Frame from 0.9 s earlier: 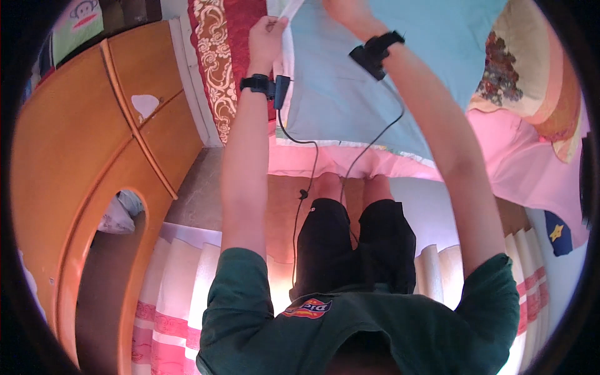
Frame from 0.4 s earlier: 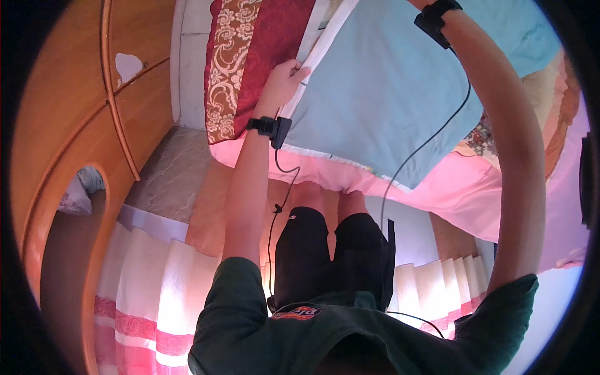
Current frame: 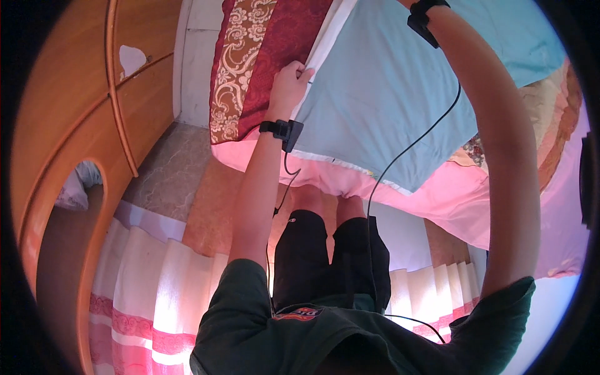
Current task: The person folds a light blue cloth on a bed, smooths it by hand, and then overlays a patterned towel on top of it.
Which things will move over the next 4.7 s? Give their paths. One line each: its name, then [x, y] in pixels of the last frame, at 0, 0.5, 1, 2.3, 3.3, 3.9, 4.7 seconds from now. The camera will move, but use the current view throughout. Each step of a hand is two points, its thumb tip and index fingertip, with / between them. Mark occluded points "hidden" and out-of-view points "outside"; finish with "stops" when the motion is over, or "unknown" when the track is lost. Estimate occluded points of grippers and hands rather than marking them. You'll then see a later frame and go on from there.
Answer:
light blue cloth with white edge: [389, 66] [382, 64] [395, 60] [392, 65] [405, 98] [470, 90] [470, 90]
left hand: [313, 70]/[306, 73] [306, 70]/[300, 74] [313, 71]/[305, 66] [278, 121]/[269, 121] [275, 159]/[266, 158] [317, 129]/[315, 127] [110, 87]/[116, 87]
right hand: outside outside outside [407, 163]/[422, 168] [396, 196]/[406, 195] [383, 126]/[378, 123] [244, 141]/[242, 139]

